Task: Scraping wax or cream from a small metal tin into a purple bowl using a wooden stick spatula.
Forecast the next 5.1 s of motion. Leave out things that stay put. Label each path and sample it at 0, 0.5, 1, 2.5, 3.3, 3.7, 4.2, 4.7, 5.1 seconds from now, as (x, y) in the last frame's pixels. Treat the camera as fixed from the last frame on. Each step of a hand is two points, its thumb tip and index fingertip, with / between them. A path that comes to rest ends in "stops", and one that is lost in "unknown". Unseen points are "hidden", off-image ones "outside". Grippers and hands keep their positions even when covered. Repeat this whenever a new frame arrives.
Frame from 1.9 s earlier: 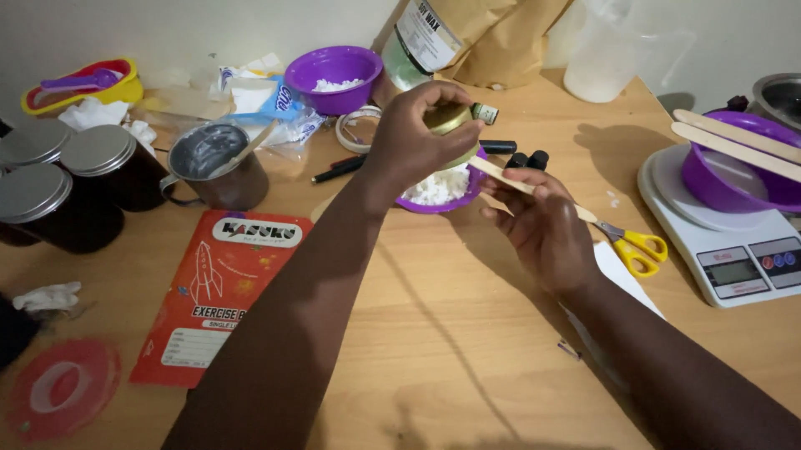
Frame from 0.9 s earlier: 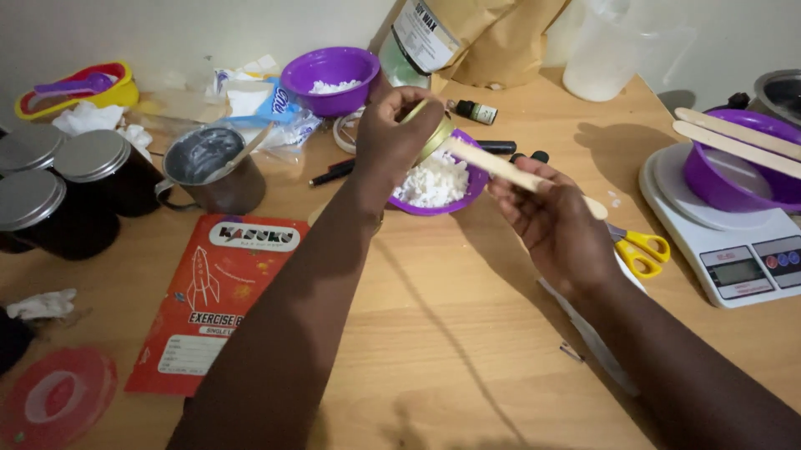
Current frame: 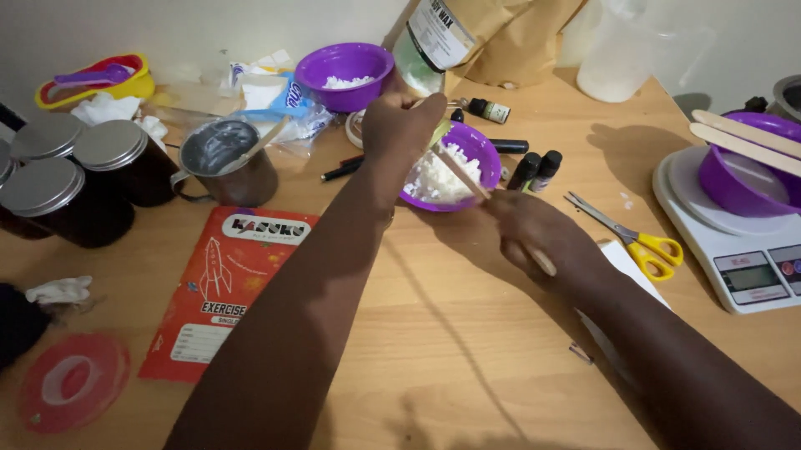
small gold metal tin: (437, 130) (445, 123) (449, 121) (464, 130) (447, 119) (462, 114) (396, 100) (441, 232) (465, 257)
wooden stick spatula: (493, 207) (548, 174) (553, 175) (555, 183) (545, 179) (533, 192) (540, 186) stops
left hand: (440, 101)/(424, 122) (461, 97)/(458, 88) (459, 99)/(458, 95) (478, 107)/(474, 95) (463, 99)/(454, 93) (477, 88)/(471, 82) (352, 69)/(381, 67) (480, 246)/(440, 217) (497, 275)/(474, 259)
right hand: (507, 232)/(482, 201) (563, 174)/(548, 170) (558, 178)/(549, 170) (567, 166)/(539, 169) (543, 190)/(544, 181) (528, 199)/(525, 190) (547, 193)/(537, 182) (553, 187)/(535, 176) (558, 187)/(538, 176)

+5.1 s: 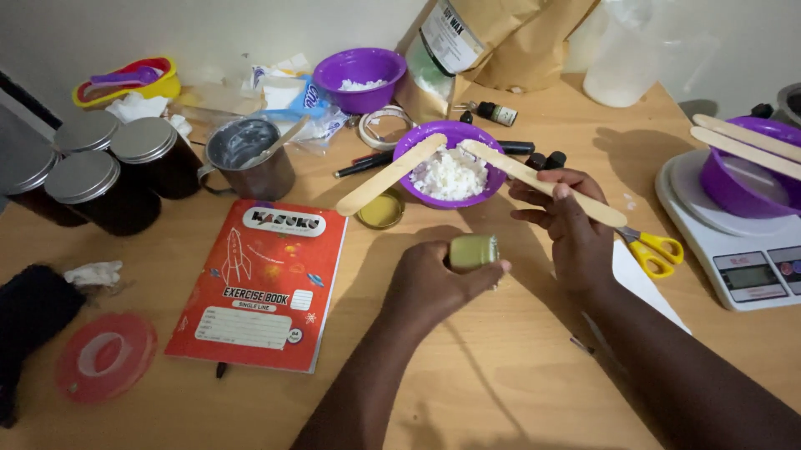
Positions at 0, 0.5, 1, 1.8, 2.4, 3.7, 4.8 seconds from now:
small gold metal tin: (473, 252) (428, 250) stops
wooden stick spatula: (543, 183) (543, 183) (532, 171) (513, 181) (520, 168) (484, 167) (524, 192)
wooden stick spatula: (390, 174) (390, 174) (403, 163) (413, 172) (409, 171) (416, 177) (401, 157)
left hand: (503, 269)/(482, 255) (389, 194)/(371, 220) (361, 179)/(364, 176) (370, 186)/(374, 176) (363, 186)/(369, 180) (366, 186)/(372, 180) (371, 180)/(377, 171)
right hand: (563, 187)/(545, 177) (558, 188)/(541, 176) (541, 186)/(535, 166) (515, 189)/(506, 178) (527, 180)/(519, 162) (504, 205)/(490, 174) (528, 201)/(512, 178)

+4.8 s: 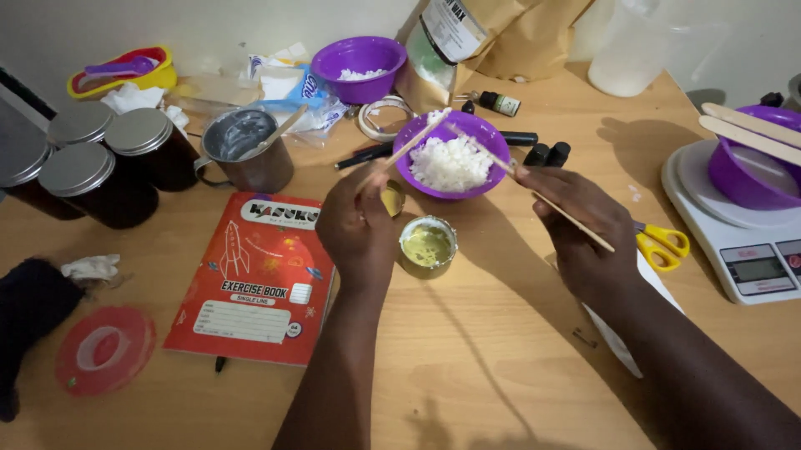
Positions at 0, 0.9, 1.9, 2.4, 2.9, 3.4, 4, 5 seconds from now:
small gold metal tin: (428, 245) (428, 245) (428, 245) (428, 245) (428, 245) (428, 245) (428, 245) (418, 193)
wooden stick spatula: (531, 188) (528, 171) (520, 171) (547, 157) (563, 162) (566, 166) (574, 165) (565, 239)
wooden stick spatula: (403, 151) (433, 169) (412, 167) (437, 180) (435, 173) (419, 153) stops
left hand: (372, 175)/(378, 166) (412, 197)/(431, 195) (367, 181)/(368, 171) (417, 194)/(415, 186) (410, 187)/(409, 178) (357, 172)/(373, 172) (400, 195)/(366, 191) (405, 196)/(416, 176)
right hand: (535, 196)/(518, 173) (540, 179)/(521, 164) (530, 181)/(516, 167) (560, 165)/(554, 142) (581, 171)/(576, 156) (582, 170)/(577, 154) (596, 167)/(586, 149) (595, 243)/(579, 226)

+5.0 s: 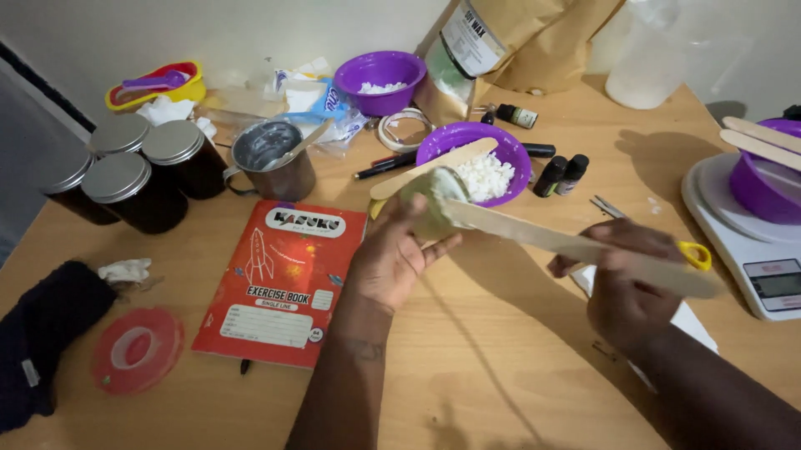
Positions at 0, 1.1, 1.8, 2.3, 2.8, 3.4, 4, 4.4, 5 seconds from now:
small gold metal tin: (434, 204) (431, 239) (434, 238) (429, 237) (433, 235) (442, 225) (436, 231) stops
wooden stick spatula: (579, 250) (494, 257) (491, 240) (483, 245) (482, 266) (506, 254) (492, 248) (493, 262) (485, 280)
left hand: (422, 206)/(433, 187) (427, 206)/(423, 204) (433, 202)/(424, 206) (434, 205)/(412, 215) (433, 203)/(414, 215) (426, 192)/(432, 202) (436, 200)/(431, 202) (436, 206)/(434, 201) (433, 205)/(433, 210)
right hand: (610, 255)/(593, 238) (505, 284)/(486, 244) (521, 266)/(504, 252) (518, 279)/(495, 249) (500, 278)/(482, 264) (524, 272)/(515, 260) (529, 277)/(505, 240) (532, 298)/(502, 246) (494, 286)/(497, 291)

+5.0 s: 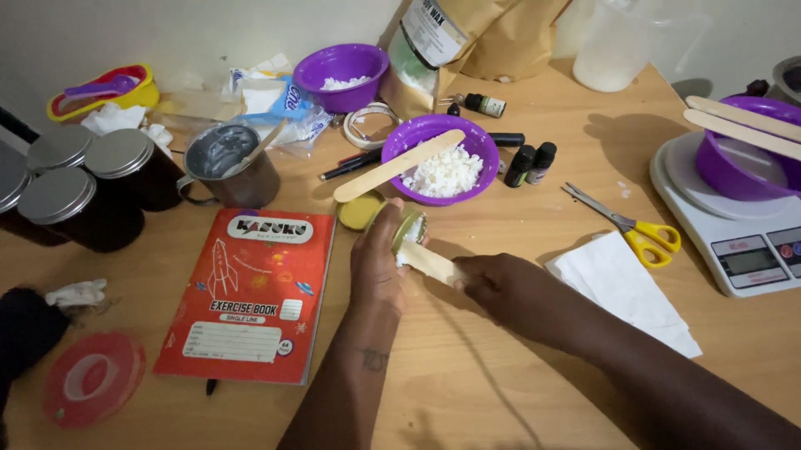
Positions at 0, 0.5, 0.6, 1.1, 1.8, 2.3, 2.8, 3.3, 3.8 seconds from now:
wooden stick spatula: (458, 276) (462, 248) (460, 250) (461, 259) (473, 276) (457, 289) (465, 282) (458, 292) (469, 306)
right hand: (467, 282)/(470, 286) (510, 294)/(471, 226) (507, 301)/(469, 230) (501, 293)/(468, 241) (483, 287)/(456, 255) (452, 298)/(426, 285) (481, 295)/(453, 260) (463, 300)/(433, 276) (447, 298)/(419, 286)

